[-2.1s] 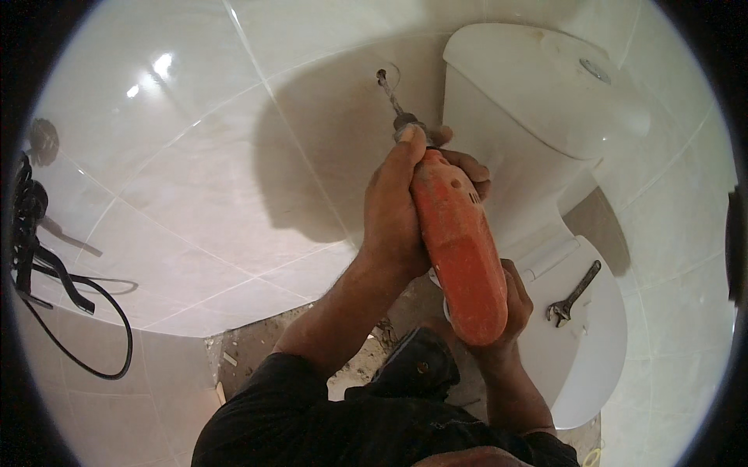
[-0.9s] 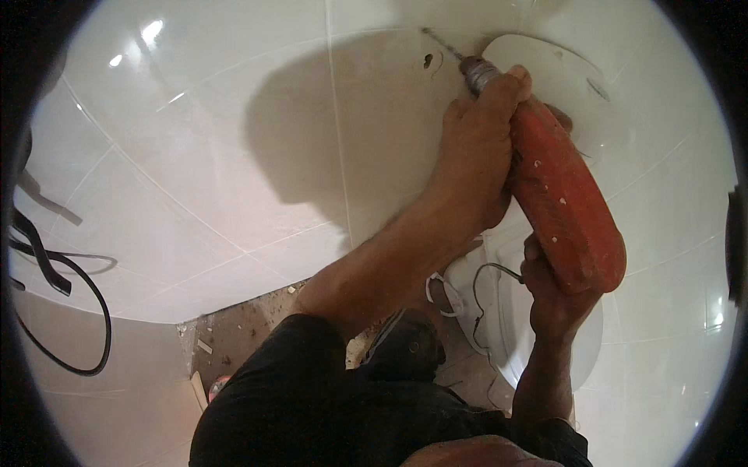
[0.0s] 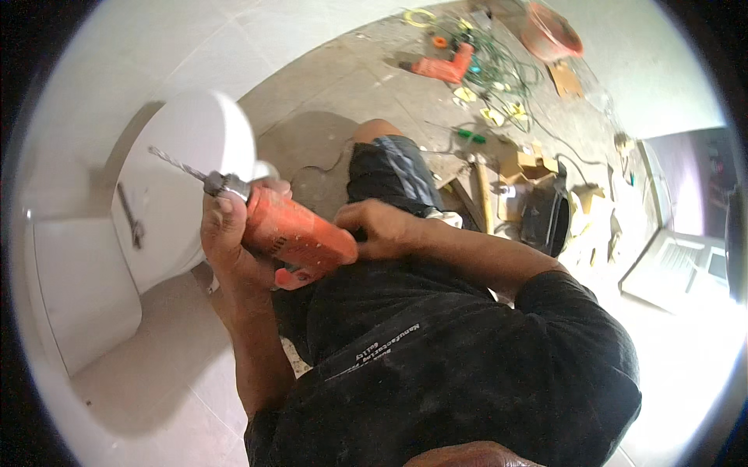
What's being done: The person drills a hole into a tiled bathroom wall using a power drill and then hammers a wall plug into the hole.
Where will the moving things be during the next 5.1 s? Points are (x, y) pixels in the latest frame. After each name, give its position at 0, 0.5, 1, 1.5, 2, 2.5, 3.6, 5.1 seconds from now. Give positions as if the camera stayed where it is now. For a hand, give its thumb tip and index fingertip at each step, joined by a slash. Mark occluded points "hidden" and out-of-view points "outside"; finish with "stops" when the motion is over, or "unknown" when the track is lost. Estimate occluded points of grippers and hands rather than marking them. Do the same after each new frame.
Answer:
orange corded power drill with bit: (284, 228) (350, 203) (377, 183) (369, 183) (371, 183) (364, 186) (368, 184) (375, 192)
black zippered tool bag: (546, 217) (546, 217) (540, 227) (541, 225) (541, 229) (542, 224) (531, 221) (545, 213)
left hand: (230, 197)/(256, 175) (310, 152)/(334, 159) (347, 131)/(367, 141) (337, 132)/(357, 142) (339, 133)/(359, 141) (335, 134)/(353, 144) (348, 128)/(360, 141) (390, 167)/(362, 162)
right hand: (356, 249)/(342, 233) (494, 194)/(501, 185) (549, 228)/(550, 224) (541, 224)/(540, 224) (539, 224)/(544, 221) (541, 229)/(541, 230) (533, 213)/(532, 212) (540, 230)/(548, 229)

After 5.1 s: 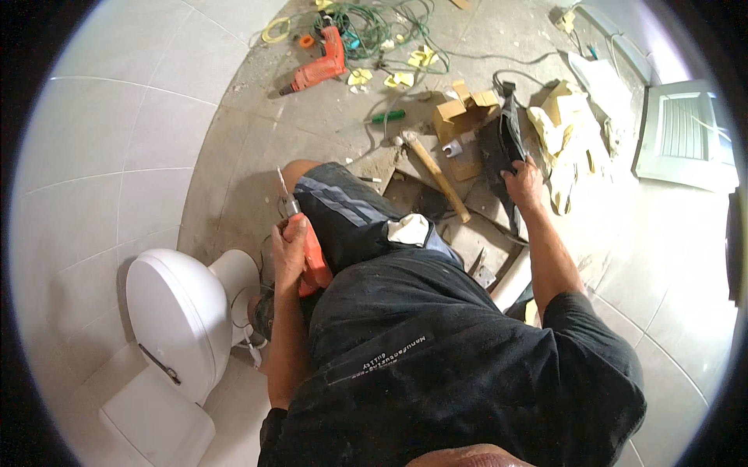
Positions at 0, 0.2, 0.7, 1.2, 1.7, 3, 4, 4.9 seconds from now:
orange corded power drill with bit: (307, 248) (307, 248) (292, 226) hidden hidden (327, 248) (244, 296) (262, 351)
black zippered tool bag: (504, 152) (510, 167) (413, 116) (381, 172) (383, 176) (517, 150) (365, 335) (365, 335)
small metal chuck key: hidden hidden hidden hidden hidden hidden (230, 228) (215, 299)
left hand: (306, 217)/(289, 219) (299, 226)/(283, 222) (373, 140)/(382, 138) (344, 202)/(344, 164) (344, 202)/(347, 175) (299, 214)/(299, 220) (202, 265)/(220, 254) (219, 309)/(238, 291)
right hand: (507, 173)/(517, 166) (516, 162)/(528, 156) (428, 167)/(439, 158) (431, 168)/(425, 143) (422, 175)/(413, 161) (530, 135)/(531, 133) (233, 226)/(222, 217) (229, 291)/(215, 299)

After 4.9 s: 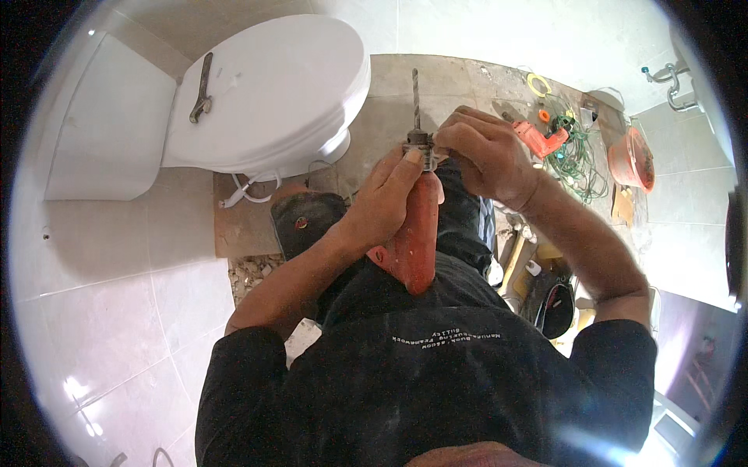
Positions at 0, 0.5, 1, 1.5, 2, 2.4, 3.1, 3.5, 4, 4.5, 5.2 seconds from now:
orange corded power drill with bit: (417, 222) (425, 224) (432, 232) (414, 221) (419, 219) (435, 226) (426, 219) (375, 201) (148, 220) (92, 218) (95, 212)
small metal chuck key: (437, 145) (446, 143) (468, 155) (452, 151) (446, 145) (449, 140) (454, 131) hidden hidden hidden hidden
left hand: (416, 151)/(438, 165) (413, 142)/(430, 152) (428, 157)/(428, 167) (414, 146)/(429, 158) (416, 145)/(443, 168) (445, 151)/(450, 176) (428, 148)/(426, 169) (346, 139)/(354, 147) (76, 230)/(98, 205) (52, 236)/(63, 216) (55, 234)/(65, 214)
right hand: (450, 159)/(450, 148) (439, 146)/(448, 137) (460, 152)/(458, 170) (456, 157)/(458, 151) (453, 158)/(455, 145) (481, 153)/(476, 140) (469, 127)/(463, 137) (506, 189)/(526, 184) (222, 249)/(189, 201) (128, 224)/(111, 206) (131, 216)/(114, 190)

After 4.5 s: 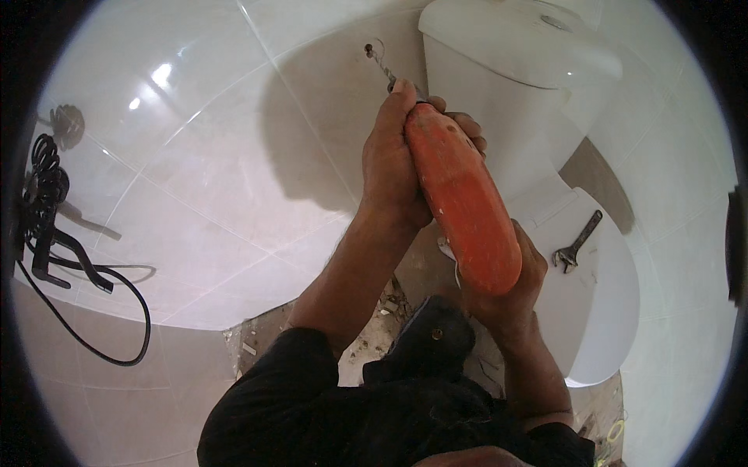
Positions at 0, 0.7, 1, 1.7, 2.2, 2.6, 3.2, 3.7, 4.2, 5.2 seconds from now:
orange corded power drill with bit: (459, 189) (454, 172) (478, 161) (490, 151) (472, 197) (463, 174) (451, 187) (455, 188) (473, 172) (474, 171)
left hand: (397, 84)/(437, 108) (389, 78)/(429, 97) (401, 79)/(452, 91) (446, 74)/(461, 93) (435, 108)/(463, 122) (419, 91)/(458, 125) (441, 116)/(443, 126) (444, 114)/(445, 127) (439, 91)/(450, 109) (441, 99)/(467, 120)
right hand: (465, 254)/(480, 218) (460, 231)/(482, 192) (483, 227)/(491, 195) (481, 238)/(485, 211) (483, 247)/(495, 228) (470, 230)/(484, 203) (424, 251)/(447, 225) (426, 263)/(448, 226) (440, 262)/(464, 218) (462, 237)/(482, 198)

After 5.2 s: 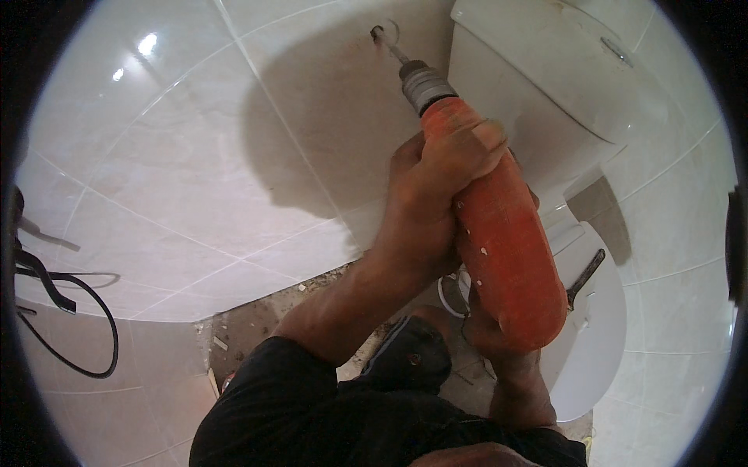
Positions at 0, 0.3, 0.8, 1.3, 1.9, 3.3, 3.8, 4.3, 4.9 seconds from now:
orange corded power drill with bit: (497, 222) (501, 220) (510, 214) (513, 221) (528, 214) (511, 213) (527, 213) (518, 218) (497, 215)
left hand: (483, 130)/(504, 159) (484, 129)/(506, 155) (482, 114)/(509, 140) (485, 116)/(515, 145) (489, 112)/(517, 142) (463, 107)/(514, 134) (495, 116)/(531, 138) (477, 119)/(517, 135) (445, 126)/(494, 135)
right hand: (464, 287)/(495, 245) (470, 285)/(502, 242) (470, 288)/(511, 237) (476, 287)/(518, 243) (502, 281)/(521, 241) (493, 289)/(520, 236) (488, 287)/(531, 240) (494, 284)/(528, 253) (488, 287)/(511, 241)

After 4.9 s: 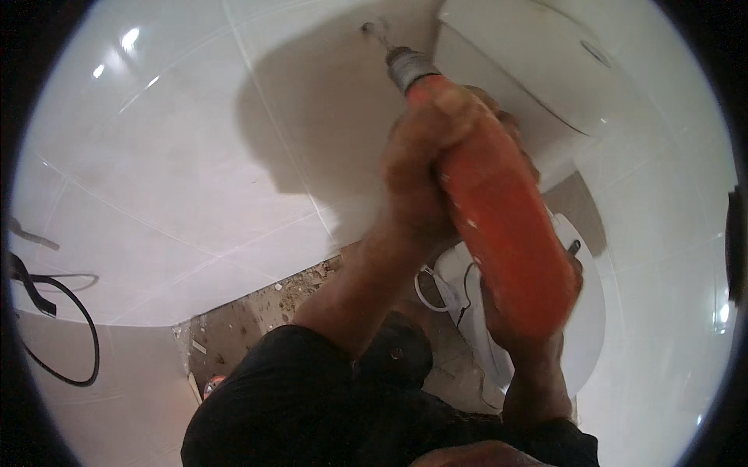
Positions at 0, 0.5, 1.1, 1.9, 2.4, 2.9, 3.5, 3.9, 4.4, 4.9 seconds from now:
orange corded power drill with bit: (497, 201) (518, 182) (559, 414) outside (504, 450) stops
left hand: (458, 108)/(500, 122) (471, 81)/(520, 90) (506, 315)/(507, 262) (384, 354)/(386, 320) (393, 362)/(389, 324) (405, 357)/(406, 321) (419, 361)/(422, 329) (411, 358)/(414, 325) (413, 383)/(412, 375) (444, 366)/(444, 356)
right hand: (485, 275)/(507, 228) (517, 239)/(537, 207) (518, 442)/(528, 429) outside/(511, 466) (499, 454)/(499, 445) outside/(471, 462) outside outside outside outside

